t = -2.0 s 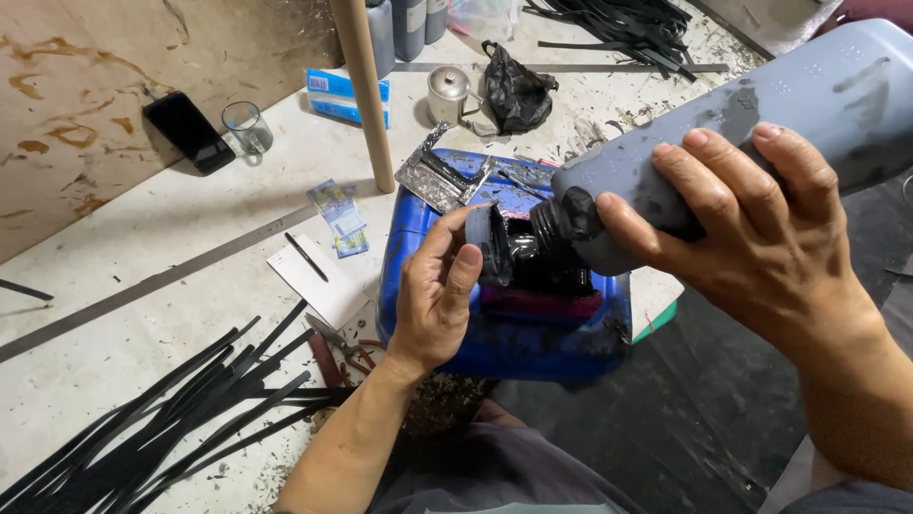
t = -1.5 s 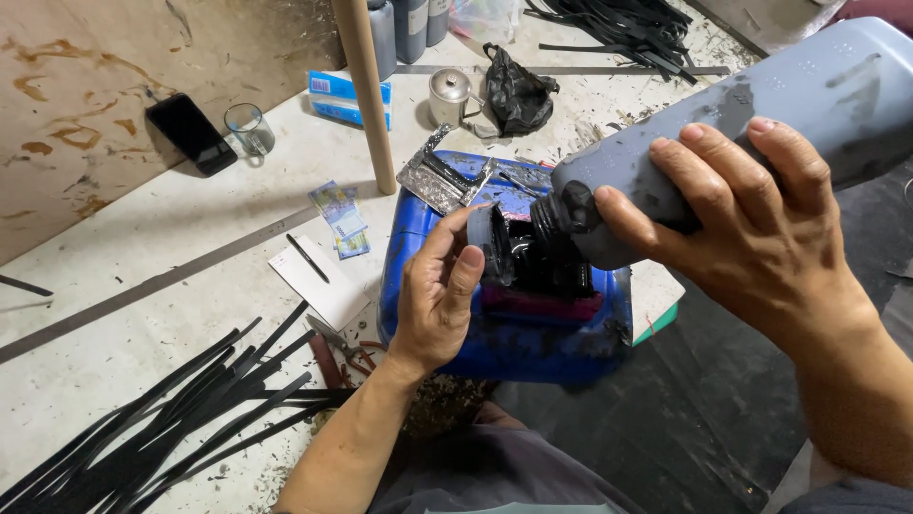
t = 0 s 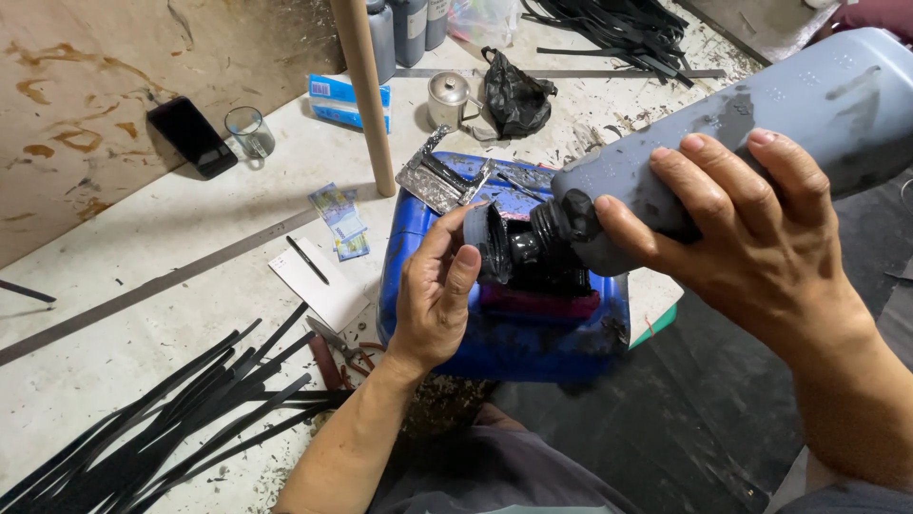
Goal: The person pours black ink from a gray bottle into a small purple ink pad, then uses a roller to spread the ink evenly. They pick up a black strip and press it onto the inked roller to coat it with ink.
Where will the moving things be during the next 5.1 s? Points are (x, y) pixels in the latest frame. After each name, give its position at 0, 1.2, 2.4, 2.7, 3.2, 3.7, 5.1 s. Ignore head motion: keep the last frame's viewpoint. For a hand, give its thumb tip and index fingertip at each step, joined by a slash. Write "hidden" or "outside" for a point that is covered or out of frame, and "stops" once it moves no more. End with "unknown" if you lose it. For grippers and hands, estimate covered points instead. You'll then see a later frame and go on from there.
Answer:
gray ink bottle: (733, 154) (732, 166) (711, 187) (695, 196) (683, 206) (685, 213) (684, 217)
gray bottle cap: (486, 243) (485, 241) (496, 236) (514, 235) (528, 225) (524, 220) (532, 240)
left hand: (472, 252)/(484, 208) (472, 250)/(484, 206) (491, 254)/(484, 193) (518, 265)/(490, 193) (535, 260)/(510, 183) (524, 246)/(512, 178) (551, 268)/(538, 201)
right hand: (640, 197)/(604, 195) (637, 202)/(606, 203) (635, 208)/(633, 185) (629, 225)/(644, 176) (621, 241)/(659, 170) (623, 248)/(668, 170) (626, 256)/(697, 171)

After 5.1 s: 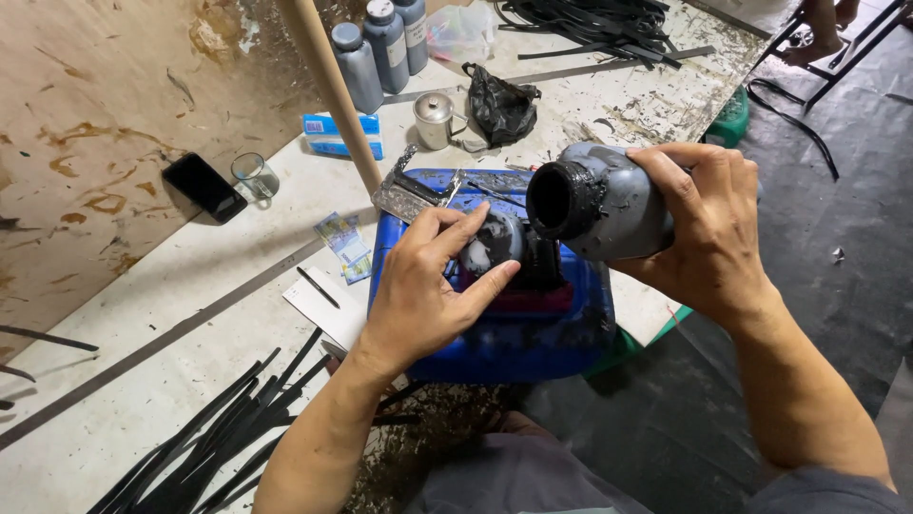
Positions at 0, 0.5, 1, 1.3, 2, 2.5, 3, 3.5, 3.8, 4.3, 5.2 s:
gray ink bottle: (635, 201) (636, 206) (636, 213) (627, 213) (609, 225) (602, 221) (640, 217) (670, 256) (705, 294) (709, 356) (734, 398)
gray bottle cap: (489, 243) (493, 226) (499, 217) (504, 208) (531, 213) (550, 193) (602, 166) (635, 204) (679, 255) (702, 332) (727, 375)
left hand: (512, 267)/(489, 205) (499, 246)/(491, 202) (493, 231)/(498, 189) (492, 228)/(497, 186) (540, 235)/(523, 179) (571, 214)/(549, 167) (670, 283)/(606, 198) (689, 303)/(628, 230) (721, 347)/(659, 258) (732, 405)/(666, 311) (755, 440)/(699, 358)
right hand: (589, 246)/(636, 156) (595, 248)/(644, 159) (597, 254)/(647, 166) (587, 258)/(639, 167) (567, 259)/(610, 175) (574, 264)/(622, 172) (595, 261)/(689, 172) (724, 294)/(783, 221) (726, 325)/(788, 271) (760, 383)/(790, 352) (814, 409)/(813, 400)

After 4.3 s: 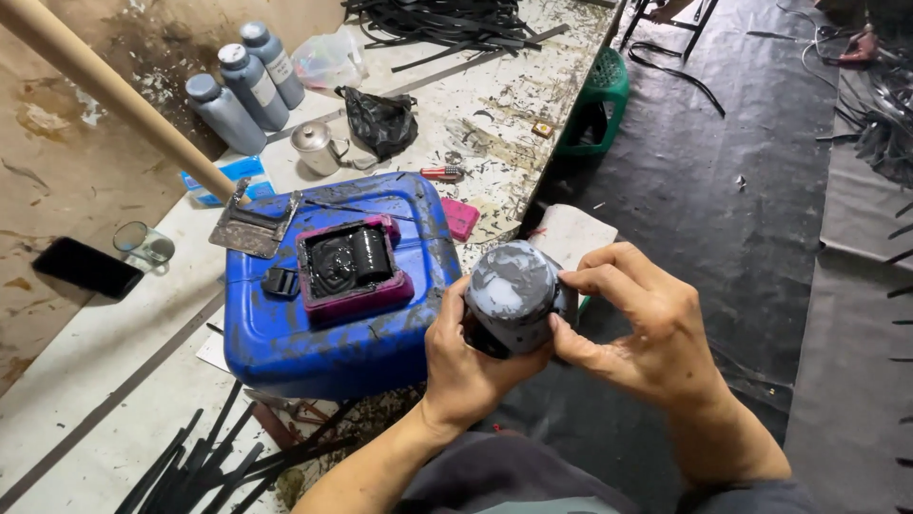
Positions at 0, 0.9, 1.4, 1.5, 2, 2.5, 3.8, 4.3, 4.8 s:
gray ink bottle: (522, 303) (563, 334) (551, 316) (549, 313) (541, 293) (540, 287) (535, 287) stops
gray bottle cap: (512, 283) (553, 316) (541, 299) (539, 296) (526, 276) (530, 269) (505, 264) (502, 265) (497, 264)
left hand: (549, 341)/(480, 272) (590, 366)/(525, 307) (575, 348)/(514, 294) (573, 344)/(512, 291) (563, 326)/(499, 273) (566, 320)/(505, 269) (561, 316)/(491, 268) (556, 318)/(487, 270) (548, 317)/(483, 270)
right hand: (550, 315)/(564, 281) (608, 324)/(608, 317) (592, 301)/(592, 301) (589, 296)/(591, 297) (590, 260)/(587, 263) (583, 280)/(576, 271) (578, 297)/(581, 292) (573, 303)/(572, 271) (556, 321)/(551, 274)

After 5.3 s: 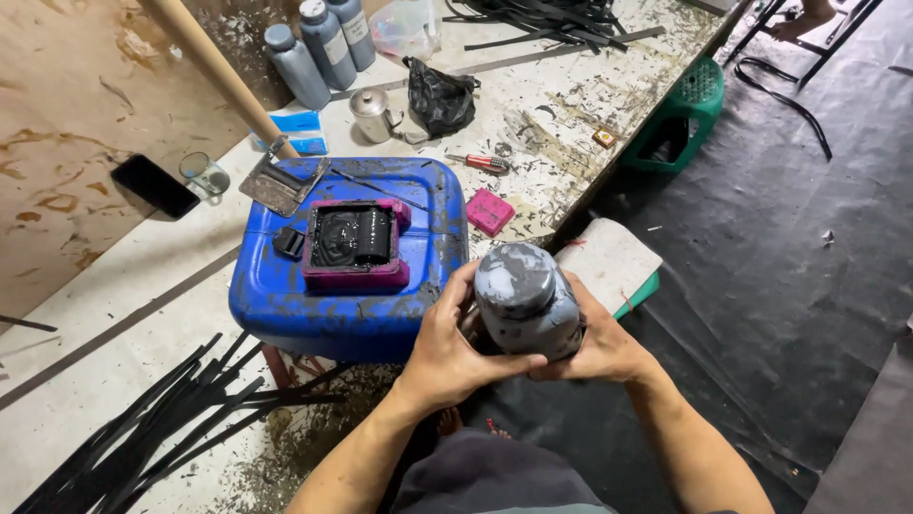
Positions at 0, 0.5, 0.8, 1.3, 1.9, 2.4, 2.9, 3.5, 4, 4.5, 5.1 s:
gray ink bottle: (532, 307) (526, 301) (523, 298) (516, 286) (510, 282) (509, 276) (506, 276) (500, 273) (492, 274) (493, 271) (503, 273)
gray bottle cap: (514, 278) (489, 273) (480, 273) (469, 257) (463, 243) (458, 235) (449, 237) (443, 237) (437, 235) (438, 233) (456, 234)
left hand: (541, 364)/(495, 259) (518, 288)/(469, 249) (510, 271)/(439, 271) (488, 274)/(456, 237) (492, 268)/(472, 212) (490, 247)/(439, 226) (473, 259)/(449, 226) (462, 259)/(454, 218) (469, 220)/(395, 235) (476, 220)/(395, 234) (464, 263)/(466, 210)
right hand: (528, 371)/(534, 270) (518, 361)/(541, 263) (506, 348)/(547, 263) (495, 327)/(549, 249) (485, 332)/(538, 249) (483, 321)/(538, 241) (483, 316)/(535, 240) (476, 319)/(529, 239) (464, 321)/(518, 235) (468, 316)/(524, 234) (477, 326)/(527, 237)

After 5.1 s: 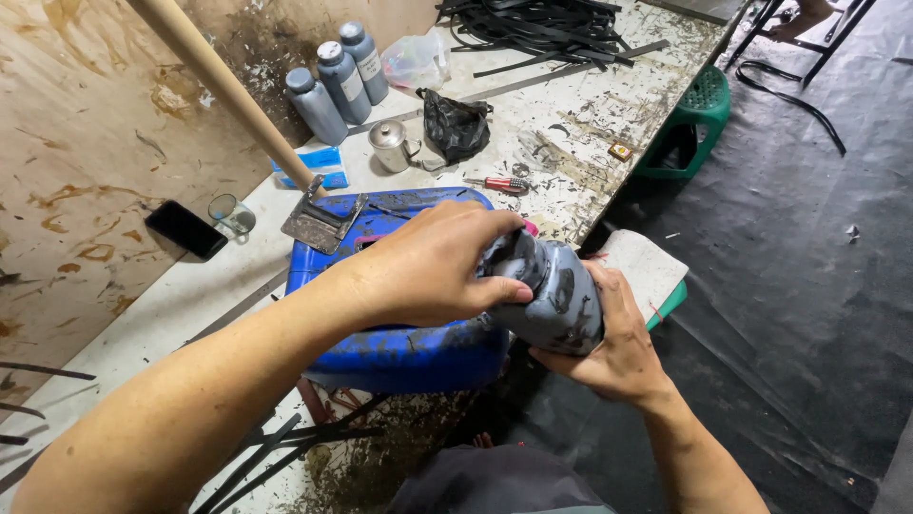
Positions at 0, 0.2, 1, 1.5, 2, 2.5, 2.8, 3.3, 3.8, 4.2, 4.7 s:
gray ink bottle: (552, 297) (556, 299) (554, 302) (536, 305) (506, 304) (505, 295) (524, 272) (543, 191) (476, 165) (455, 170) (440, 168)
gray bottle cap: (512, 263) (516, 267) (512, 272) (472, 281) (436, 277) (435, 265) (462, 235) (545, 163) (474, 145) (451, 152) (447, 154)
left hand: (526, 292)/(518, 238) (524, 303)/(542, 226) (520, 312)/(516, 235) (522, 325)/(512, 230) (509, 294)/(470, 250) (504, 299)/(485, 250) (498, 296)/(511, 233) (501, 249)/(504, 235) (444, 247)/(461, 223) (393, 230)/(405, 203) (361, 239)/(367, 215)
right hand: (529, 352)/(574, 259) (535, 353)/(580, 260) (532, 345)/(584, 258) (525, 347)/(581, 265) (514, 343)/(576, 269) (516, 334)/(575, 269) (530, 324)/(586, 258) (532, 238)/(580, 193) (466, 202)/(501, 170) (449, 203)/(480, 174) (489, 240)/(506, 217)

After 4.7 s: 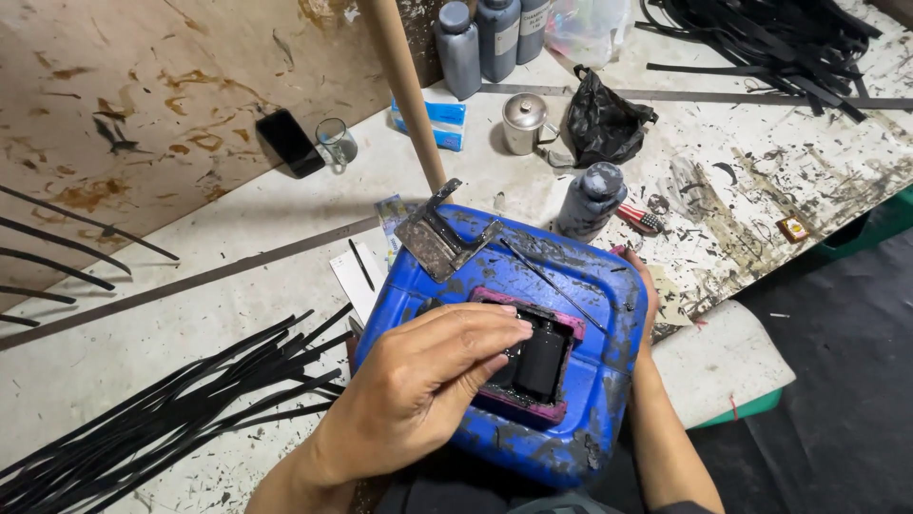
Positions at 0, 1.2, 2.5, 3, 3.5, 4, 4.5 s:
notched metal cover plate: (444, 236) (444, 236) (444, 236) (458, 235) (443, 255) (500, 353) (514, 348)
left hand: (507, 363)/(527, 335) (408, 318)/(416, 306) (402, 247)/(397, 230) (416, 224)/(421, 228) (386, 286)/(381, 271) (439, 393)/(443, 389) (432, 383)/(457, 374)
right hand: (597, 287)/(627, 268) (637, 367)/(635, 340) (684, 378)/(656, 393) (651, 369)/(633, 379) (676, 374)/(678, 356) (535, 446)/(620, 321) (543, 421)/(610, 316)

